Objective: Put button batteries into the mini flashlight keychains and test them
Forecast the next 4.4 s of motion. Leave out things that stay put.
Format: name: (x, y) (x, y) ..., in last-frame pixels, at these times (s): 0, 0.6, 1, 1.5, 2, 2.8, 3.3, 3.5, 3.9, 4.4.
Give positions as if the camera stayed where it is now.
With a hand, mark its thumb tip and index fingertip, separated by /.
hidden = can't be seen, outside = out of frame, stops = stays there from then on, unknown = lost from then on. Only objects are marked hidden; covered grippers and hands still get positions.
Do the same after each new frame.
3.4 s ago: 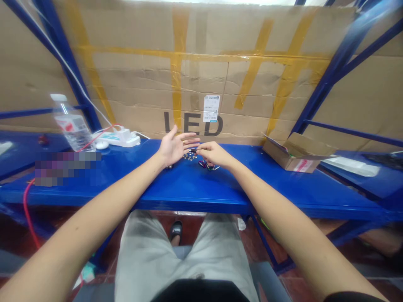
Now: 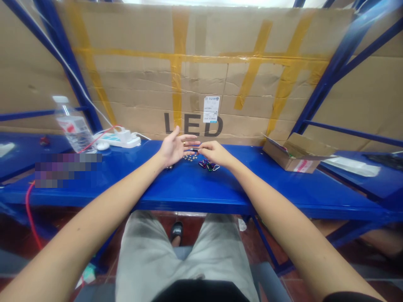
black mini flashlight keychain: (196, 150) (197, 150) (196, 149) (198, 146) (192, 140) (194, 147) stops
green mini flashlight: hidden hidden hidden hidden (172, 164) (171, 163) (184, 143) (195, 143) (208, 144) (205, 146)
left hand: (179, 125)/(199, 136) (179, 125)/(198, 136) (179, 124)/(198, 137) (193, 148)/(192, 146) (184, 141)/(184, 142) (170, 161)/(175, 156) (189, 150)/(188, 142) (200, 152)/(198, 139) (191, 154)/(192, 156) (193, 160)/(192, 162)
right hand: (199, 151)/(200, 157) (200, 149)/(201, 155) (199, 149)/(200, 155) (204, 151)/(201, 146) (201, 143)/(200, 141) (215, 146)/(211, 147) (210, 143)/(208, 145) (200, 144)/(199, 148) (205, 149)/(204, 146) (203, 151)/(201, 150)

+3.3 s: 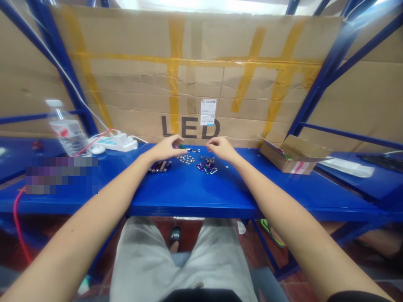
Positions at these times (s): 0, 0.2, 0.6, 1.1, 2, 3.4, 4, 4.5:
green mini flashlight: (181, 146) (193, 146) (206, 147) (203, 149) (202, 151) (202, 156) (205, 153) (205, 152)
left hand: (186, 154)/(185, 145) (198, 155)/(195, 142) (189, 158)/(190, 159) (191, 164)/(190, 166) (198, 153)/(199, 153) (190, 166)/(192, 166) (200, 154)/(201, 153) (200, 155)/(201, 154)
right hand: (208, 146)/(206, 148) (197, 147)/(197, 151) (203, 152)/(202, 149) (201, 154)/(199, 153) (200, 157)/(199, 157) (205, 157)/(197, 159) (202, 157)/(198, 157) (201, 157)/(198, 158)

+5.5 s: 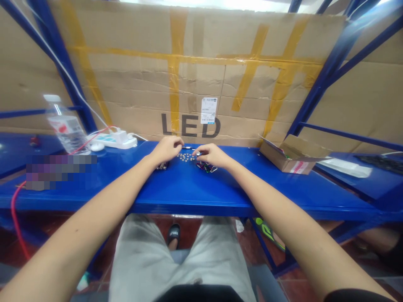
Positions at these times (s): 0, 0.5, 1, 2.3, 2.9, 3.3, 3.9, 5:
left hand: (181, 146)/(184, 147) (185, 161)/(186, 162) (185, 163)/(186, 161) (196, 151)/(199, 148) (197, 152)/(199, 149) (190, 151)/(196, 150) (183, 151)/(188, 152) (182, 161)/(182, 161)
right hand: (198, 159)/(193, 157) (202, 159)/(196, 158) (201, 159)/(196, 158) (202, 158)/(198, 159) (202, 158)/(197, 158) (201, 158)/(198, 157) (199, 154)/(196, 150) (190, 165)/(187, 163)

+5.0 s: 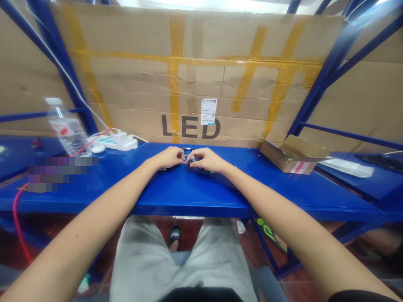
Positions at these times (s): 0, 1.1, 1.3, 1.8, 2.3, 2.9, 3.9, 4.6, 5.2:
green mini flashlight: (195, 157) (194, 160) (195, 157) (201, 152) (199, 150) (198, 149) (189, 149) (186, 144) (193, 150)
flashlight end cap with keychain clip: hidden hidden hidden hidden hidden hidden hidden (214, 159) (200, 150)
left hand: (182, 162)/(182, 162) (184, 159)/(186, 160) (185, 155)/(188, 155) (197, 153)/(199, 150) (196, 151)/(199, 148) (194, 149)/(198, 140) (191, 147)/(192, 147) (190, 147)/(191, 147) (196, 151)/(198, 151)
right hand: (190, 167)/(187, 164) (190, 168)/(187, 166) (193, 163)/(191, 163) (194, 157)/(193, 156) (195, 157)/(194, 156) (195, 156)/(194, 153) (208, 151)/(204, 150) (217, 163)/(218, 163) (201, 151)/(201, 151)

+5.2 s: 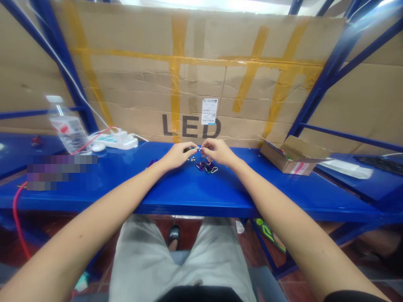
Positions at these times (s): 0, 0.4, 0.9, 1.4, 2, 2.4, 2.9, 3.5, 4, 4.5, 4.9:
green mini flashlight: (193, 149) (195, 150) (198, 152) (201, 153) (198, 152) (199, 153) (193, 148) (191, 149) (192, 149) (182, 153) (187, 158)
left hand: (197, 150)/(199, 150) (196, 149)/(196, 153) (199, 152)/(198, 155) (200, 154)/(202, 156) (199, 153)/(198, 157) (198, 154)/(198, 156) (195, 150)/(195, 151) (193, 150)/(192, 151) (193, 150)/(195, 152) (183, 154)/(184, 155) (186, 160)/(187, 162)
right hand: (202, 151)/(202, 151) (200, 150)/(201, 152) (202, 154)/(205, 157) (206, 155)/(212, 155) (203, 153)/(207, 157) (203, 154)/(208, 156) (210, 154)/(209, 157) (209, 173)/(209, 172) (208, 156)/(206, 155) (195, 160)/(191, 162) (194, 161)/(190, 165)

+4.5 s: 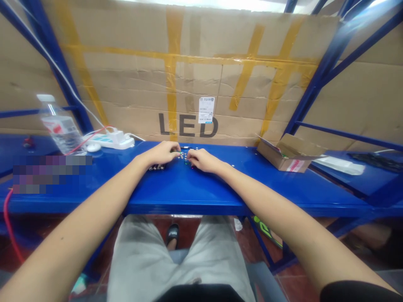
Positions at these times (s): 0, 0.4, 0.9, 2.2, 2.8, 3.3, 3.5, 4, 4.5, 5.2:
green mini flashlight: (179, 152) (184, 157) (185, 157) (186, 152) stops
left hand: (180, 154)/(181, 154) (183, 159)/(184, 161) (183, 160)/(183, 163) (171, 126)/(190, 133) (173, 126)/(192, 135) stops
right hand: (192, 159)/(188, 161) (192, 160)/(188, 164) (193, 161)/(188, 162) (187, 154)/(184, 157) (187, 157)/(181, 159) (186, 157)/(180, 158) (186, 158)/(180, 158) (187, 157)/(183, 159) (187, 157)/(183, 159) (187, 157)/(180, 157)

